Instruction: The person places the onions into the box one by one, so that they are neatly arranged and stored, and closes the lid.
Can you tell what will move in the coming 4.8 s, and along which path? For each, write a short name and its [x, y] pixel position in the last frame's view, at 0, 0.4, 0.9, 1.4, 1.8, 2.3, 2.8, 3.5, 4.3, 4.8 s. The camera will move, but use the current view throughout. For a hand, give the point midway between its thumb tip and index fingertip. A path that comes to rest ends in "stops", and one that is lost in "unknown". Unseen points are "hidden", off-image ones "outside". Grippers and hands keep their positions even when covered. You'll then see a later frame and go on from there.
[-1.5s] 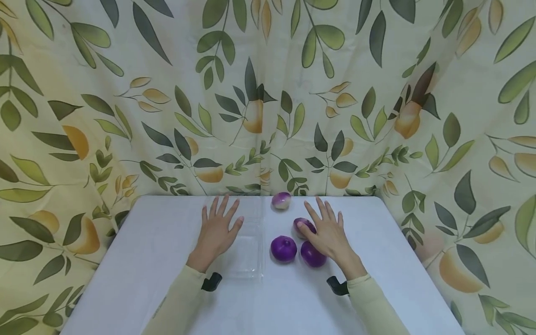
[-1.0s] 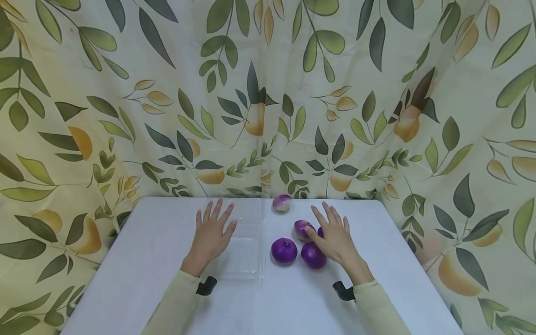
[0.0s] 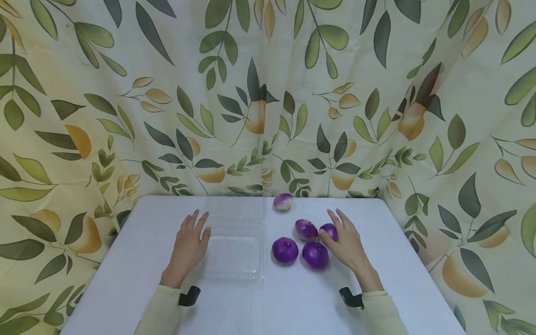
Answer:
purple onion: [329, 234] [329, 234] [329, 234] [329, 234] [329, 234] [329, 234] [331, 236] [332, 235] [327, 229] [317, 226]
left hand: [218, 220] [204, 224] [200, 228] [201, 236] [202, 242] stops
right hand: [334, 220] [336, 221] [342, 222] [348, 223] [344, 226] [341, 227] [338, 229] [340, 230] [334, 225] [323, 222]

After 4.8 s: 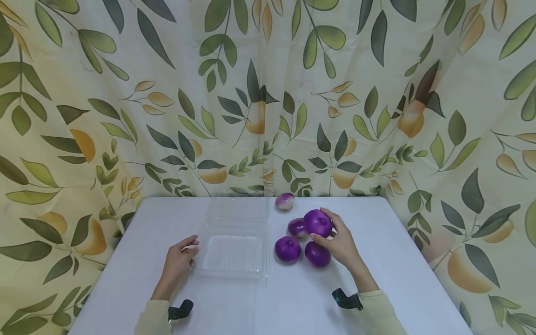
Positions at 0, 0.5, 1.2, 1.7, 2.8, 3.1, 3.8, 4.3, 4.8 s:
purple onion: [317, 223] [304, 223] [286, 226] [274, 231] [251, 237] [243, 241] [228, 246] [220, 251] [216, 253]
right hand: [325, 221] [312, 220] [293, 224] [281, 229] [258, 234] [251, 237] [235, 243] [227, 247] [222, 250]

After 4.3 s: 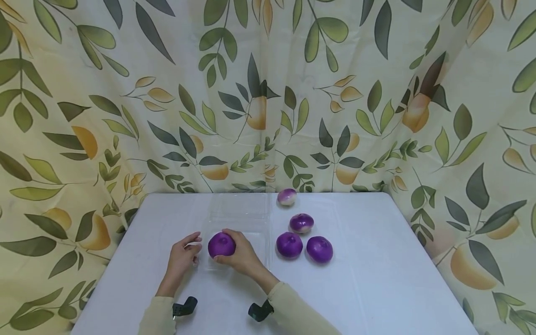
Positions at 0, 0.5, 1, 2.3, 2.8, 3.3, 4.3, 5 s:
right hand: [228, 243] [224, 246] [223, 250] [229, 241] [235, 235] [251, 233] [285, 229] [305, 228]

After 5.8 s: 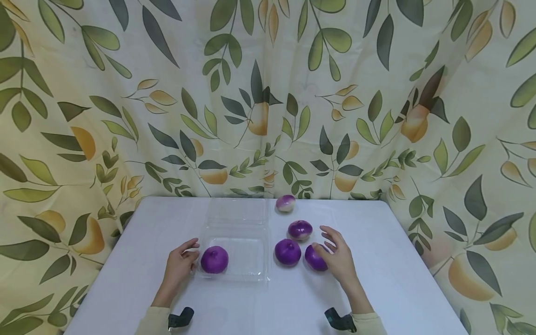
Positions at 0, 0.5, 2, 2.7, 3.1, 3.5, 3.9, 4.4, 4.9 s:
purple onion: [317, 257] [317, 257] [318, 256] [316, 257] [316, 257] [320, 250] [319, 246] [314, 244] [309, 241]
right hand: [325, 235] [333, 236] [324, 250] [323, 251] [323, 250] [327, 244] [327, 241] [321, 238] [314, 238]

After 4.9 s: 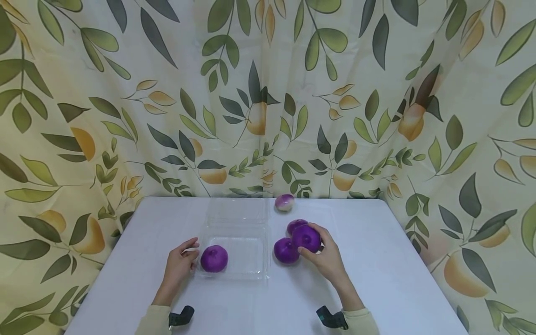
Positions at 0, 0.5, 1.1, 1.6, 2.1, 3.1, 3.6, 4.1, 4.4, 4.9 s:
purple onion: [307, 239] [298, 239] [287, 240] [277, 244] [268, 247] [251, 248] [245, 252] [243, 255] stops
right hand: [312, 236] [303, 236] [294, 235] [284, 241] [274, 243] [256, 244] [251, 248] [248, 252] [247, 254] [244, 256]

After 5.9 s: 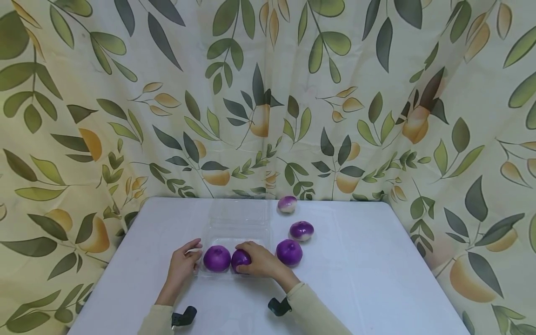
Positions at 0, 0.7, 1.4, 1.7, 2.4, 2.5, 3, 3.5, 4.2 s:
right hand: [246, 258] [251, 252] [260, 240] [265, 238] [282, 230] [285, 229] [300, 228] [309, 229] [316, 227]

